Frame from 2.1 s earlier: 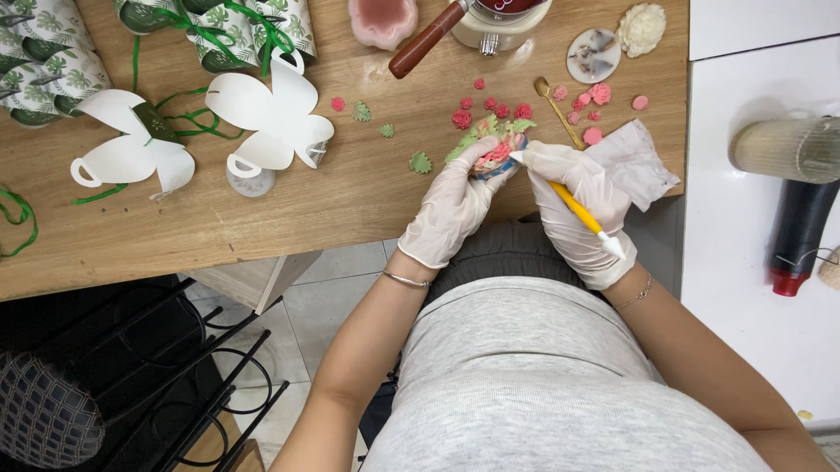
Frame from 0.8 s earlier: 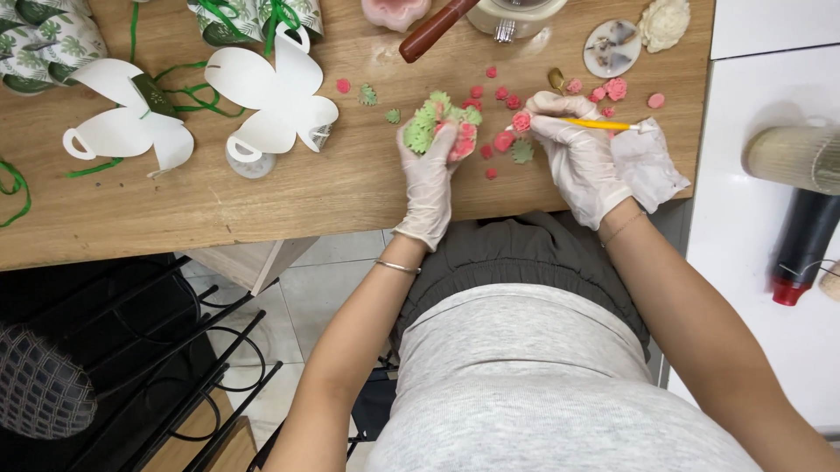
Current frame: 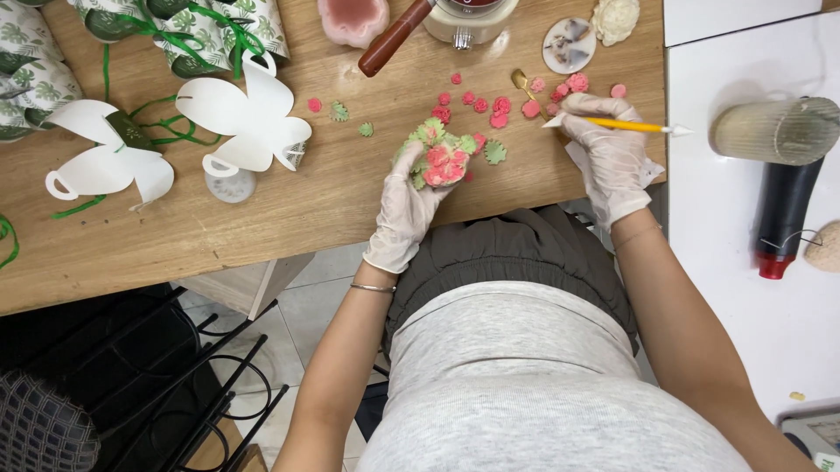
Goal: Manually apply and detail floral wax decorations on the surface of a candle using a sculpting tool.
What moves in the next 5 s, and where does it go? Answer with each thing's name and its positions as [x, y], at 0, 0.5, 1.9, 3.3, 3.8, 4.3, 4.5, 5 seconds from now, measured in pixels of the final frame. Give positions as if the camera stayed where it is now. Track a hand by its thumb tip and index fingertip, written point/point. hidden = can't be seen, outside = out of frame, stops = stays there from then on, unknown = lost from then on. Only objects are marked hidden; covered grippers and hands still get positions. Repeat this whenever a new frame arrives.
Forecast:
flower-decorated candle: [440, 157] [466, 136] [491, 135] [508, 124] [519, 121] [525, 125] [528, 125] [515, 123]
yellow sculpting tool with white tips: [617, 125] [580, 169] [560, 206] [609, 167] [538, 213] [544, 214] [549, 211] [618, 182]
green wax leaf cluster: hidden hidden [457, 130] [476, 113] [487, 116] [494, 122] [496, 120] [486, 107]
left hand: [416, 149]/[422, 133] [426, 123]/[449, 108] [479, 135]/[489, 110] [494, 109]/[496, 93] [509, 114]/[501, 98] [518, 123]/[505, 109] [522, 120]/[512, 107] [512, 112]/[501, 97]
right hand: [563, 122]/[577, 108] [521, 154]/[534, 142] [508, 174]/[519, 170] [564, 140]/[577, 134] [530, 170]/[531, 166] [535, 167]/[535, 154] [535, 160]/[538, 155] [578, 142]/[581, 143]

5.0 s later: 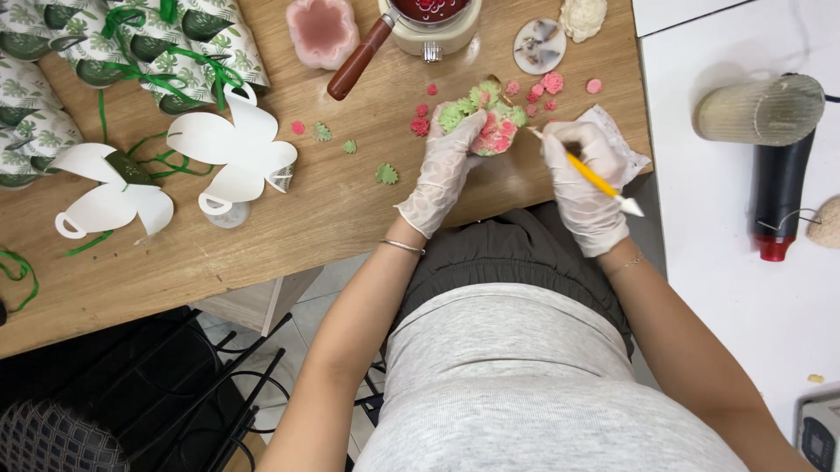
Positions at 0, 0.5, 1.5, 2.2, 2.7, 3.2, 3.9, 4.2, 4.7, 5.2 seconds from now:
flower-decorated candle: [487, 126] [435, 179] [387, 199] [390, 197] [373, 196] [383, 210] [348, 186] [343, 178] [338, 176] [317, 188]
yellow sculpting tool with white tips: [588, 173] [466, 134] [390, 147] [396, 143] [403, 129] [382, 170] [393, 152] [394, 157] [395, 161] [401, 171]
green wax leaf cluster: [454, 115] [421, 156] [371, 149] stops
left hand: [481, 116]/[470, 103] [443, 173]/[432, 154] [385, 202]/[373, 176] [386, 184]/[384, 182] [369, 191]/[366, 185] [380, 199]/[378, 189] [342, 192]/[332, 176] [358, 178]/[323, 156] [349, 173]/[316, 158] [316, 182]/[285, 174]
right hand: [544, 139]/[547, 139] [431, 157]/[435, 148] [368, 178]/[372, 169] [369, 162]/[375, 161] [376, 160]/[381, 150] [360, 191]/[362, 181] [371, 158]/[370, 149] [360, 175]/[371, 183] [359, 179]/[366, 183] [377, 184]/[386, 183]

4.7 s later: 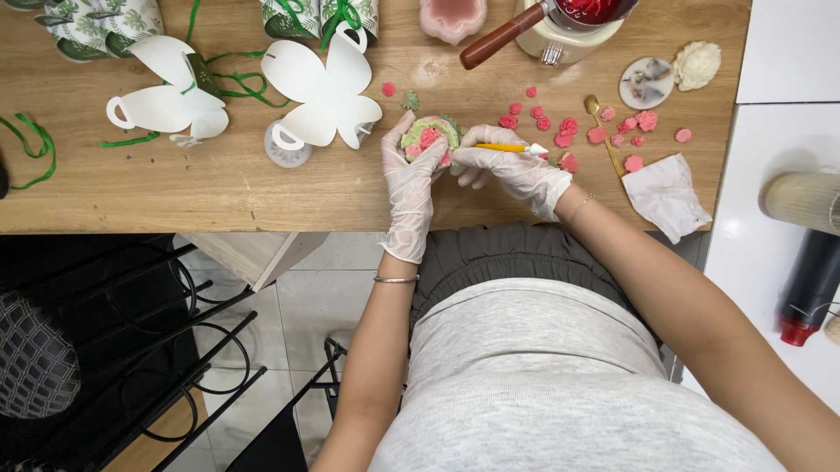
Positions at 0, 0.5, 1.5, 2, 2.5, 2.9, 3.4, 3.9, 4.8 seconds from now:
flower-decorated candle: [429, 142] [403, 145] [566, 176] [573, 169] [497, 146] [486, 138] [481, 136] [480, 142] [462, 148]
yellow sculpting tool with white tips: [500, 147] [492, 159] outside outside [597, 156] [558, 153] [547, 163] [538, 167] [524, 164]
left hand: [443, 142]/[412, 116] [408, 139]/[376, 120] [569, 173]/[578, 149] [577, 163]/[575, 128] [511, 144]/[492, 110] [498, 137]/[478, 110] [497, 135]/[482, 102] [505, 142]/[486, 103] [475, 137]/[464, 111]
right hand: [459, 151]/[460, 158] [465, 163]/[470, 166] outside unknown

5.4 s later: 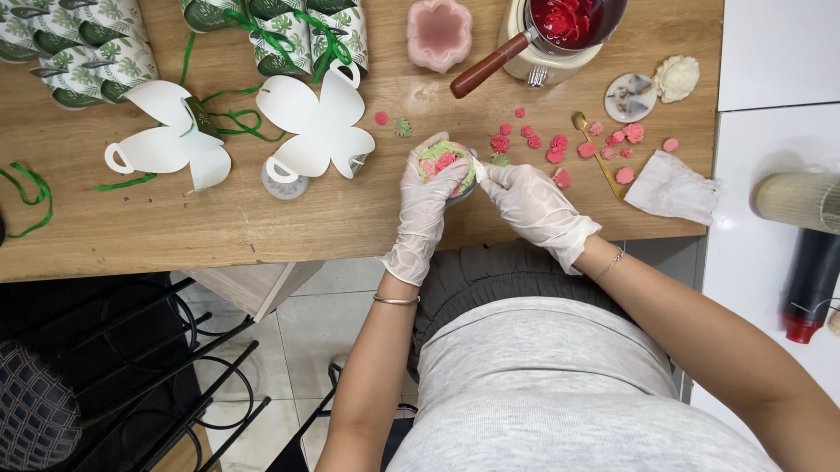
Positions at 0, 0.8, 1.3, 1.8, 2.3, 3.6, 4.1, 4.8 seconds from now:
yellow sculpting tool with white tips: [504, 189] [505, 184] [500, 183] [490, 175] [490, 172] [509, 176] [492, 166] [491, 173]
left hand: [465, 162]/[446, 135] [474, 155]/[451, 127] [470, 150]/[441, 125] [460, 148]/[430, 130] [438, 157]/[414, 141] [457, 174]/[441, 148] [449, 163]/[431, 141] [446, 170]/[428, 147]
right hand: [476, 179]/[470, 170] [482, 177]/[477, 165] [477, 175]/[475, 165] [465, 167]/[465, 179] [465, 170]/[461, 180] [465, 174]/[464, 169] [465, 160]/[464, 159] [472, 168]/[473, 170]

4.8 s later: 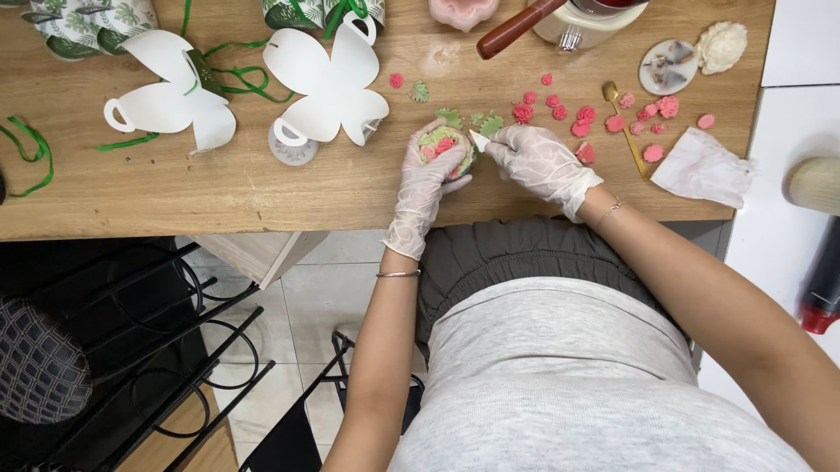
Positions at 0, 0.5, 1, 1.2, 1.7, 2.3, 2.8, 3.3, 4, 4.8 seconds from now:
yellow sculpting tool with white tips: [509, 152] [513, 149] [512, 161] [513, 161] [511, 163] [507, 152] [507, 164] [509, 164] [518, 151] [533, 152]
left hand: [461, 148]/[443, 122] [465, 143]/[446, 114] [469, 155]/[452, 123] [474, 151]/[455, 121] [474, 150]/[447, 125] [449, 144]/[435, 125] [462, 143]/[442, 120] [466, 140]/[444, 119] [458, 128]/[435, 108] [461, 137]/[443, 115]
right hand: [489, 147]/[491, 149] [485, 144]/[486, 142] [483, 155]/[479, 150] [485, 155]/[482, 147] [479, 156]/[475, 157] [490, 151]/[489, 134] [485, 160]/[485, 163] [484, 163]/[482, 180] [488, 143]/[485, 164] [487, 142]/[493, 141]

